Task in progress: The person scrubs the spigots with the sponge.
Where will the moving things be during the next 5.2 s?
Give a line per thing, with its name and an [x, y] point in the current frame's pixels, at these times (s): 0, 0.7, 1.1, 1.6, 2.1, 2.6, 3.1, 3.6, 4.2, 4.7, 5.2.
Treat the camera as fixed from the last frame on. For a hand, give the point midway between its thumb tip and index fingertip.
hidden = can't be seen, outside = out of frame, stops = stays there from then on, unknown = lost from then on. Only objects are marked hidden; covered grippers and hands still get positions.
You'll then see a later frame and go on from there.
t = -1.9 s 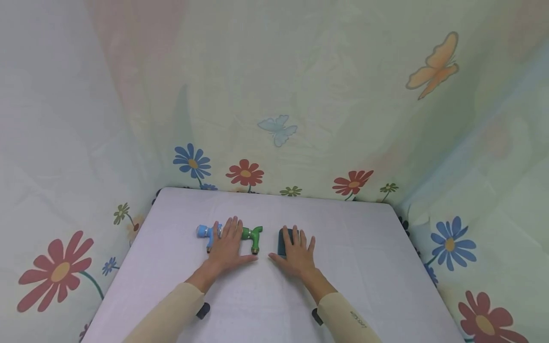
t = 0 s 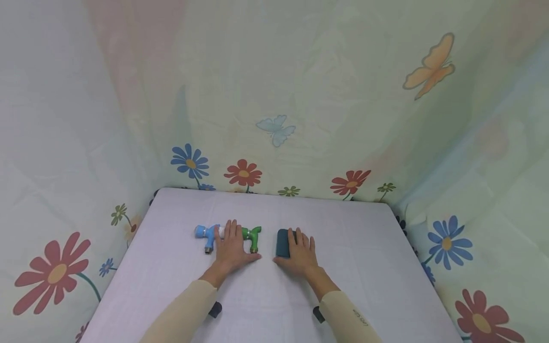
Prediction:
dark teal sponge: [286, 242] [284, 243] [281, 240] [275, 235] [273, 232] [264, 234] [259, 234] [258, 235] [256, 233] [259, 230] [263, 226]
right hand: [294, 244] [295, 244] [292, 241] [284, 234] [283, 231] [269, 233] [264, 234] [265, 235] [264, 232] [266, 230] [270, 227]

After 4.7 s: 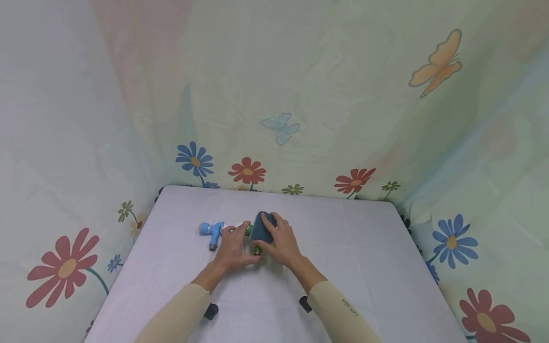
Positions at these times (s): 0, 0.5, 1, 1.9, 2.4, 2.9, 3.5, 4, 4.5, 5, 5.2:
green plastic spigot: [250, 232] [253, 234] [256, 237] [258, 238] [259, 238] [258, 236] [253, 230] [252, 231] [252, 232] stops
dark teal sponge: [262, 228] [267, 224] [270, 223] [273, 223] [275, 223] [273, 222] [270, 232] [269, 231] [267, 230] stops
right hand: [270, 227] [273, 225] [277, 223] [281, 222] [284, 222] [283, 222] [279, 233] [277, 233] [275, 231] stops

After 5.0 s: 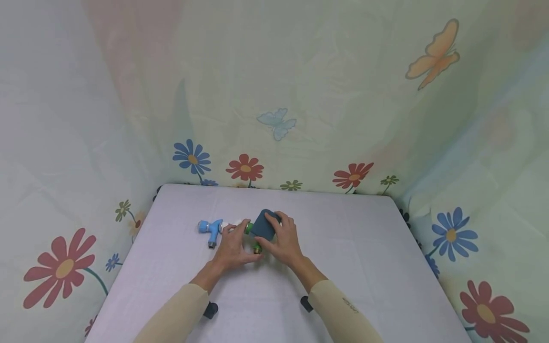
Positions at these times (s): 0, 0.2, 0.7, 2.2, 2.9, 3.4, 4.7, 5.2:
green plastic spigot: [250, 231] [252, 232] [256, 236] [260, 237] [261, 237] [259, 237] [253, 225] [254, 227]
dark teal sponge: [264, 225] [265, 224] [268, 222] [272, 220] [274, 219] [275, 217] [271, 225] [271, 226]
right hand: [273, 226] [273, 224] [277, 221] [281, 220] [284, 218] [285, 216] [283, 223] [283, 224]

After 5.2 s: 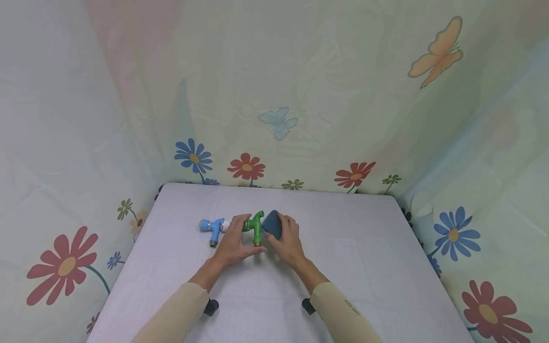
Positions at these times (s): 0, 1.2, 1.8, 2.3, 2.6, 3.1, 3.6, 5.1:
green plastic spigot: [256, 226] [253, 233] [252, 232] [254, 233] [253, 232] [252, 230] [253, 238] [258, 237]
right hand: [284, 223] [281, 225] [280, 225] [280, 225] [280, 226] [274, 230] [274, 227] [283, 219]

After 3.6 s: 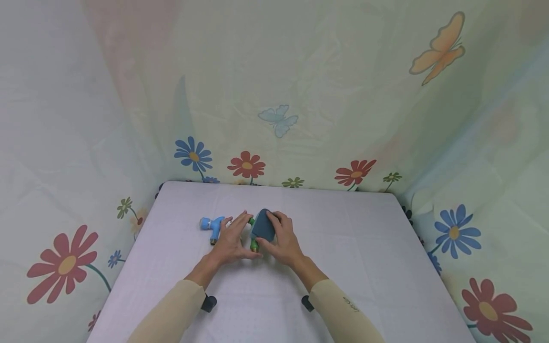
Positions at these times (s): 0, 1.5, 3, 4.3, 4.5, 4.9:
dark teal sponge: [263, 226] [272, 220] [265, 228] [271, 219] stops
right hand: [274, 225] [283, 217] [274, 228] [282, 217] stops

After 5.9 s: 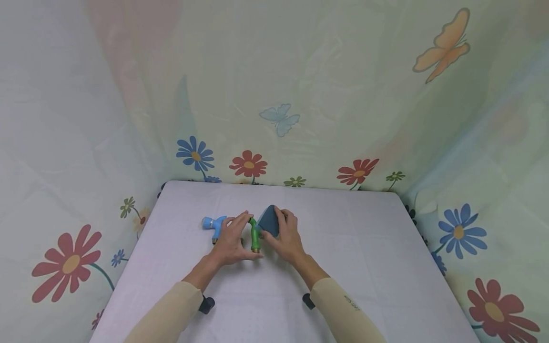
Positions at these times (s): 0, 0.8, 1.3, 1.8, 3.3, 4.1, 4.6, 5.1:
green plastic spigot: [256, 233] [256, 237] [254, 251] [244, 257] [237, 260] stops
dark teal sponge: [269, 221] [274, 221] [278, 222] [280, 224] stops
left hand: [271, 236] [269, 240] [265, 253] [256, 259] [247, 265] [244, 257] [248, 248] [250, 239]
right hand: [281, 219] [285, 217] [290, 220] stops

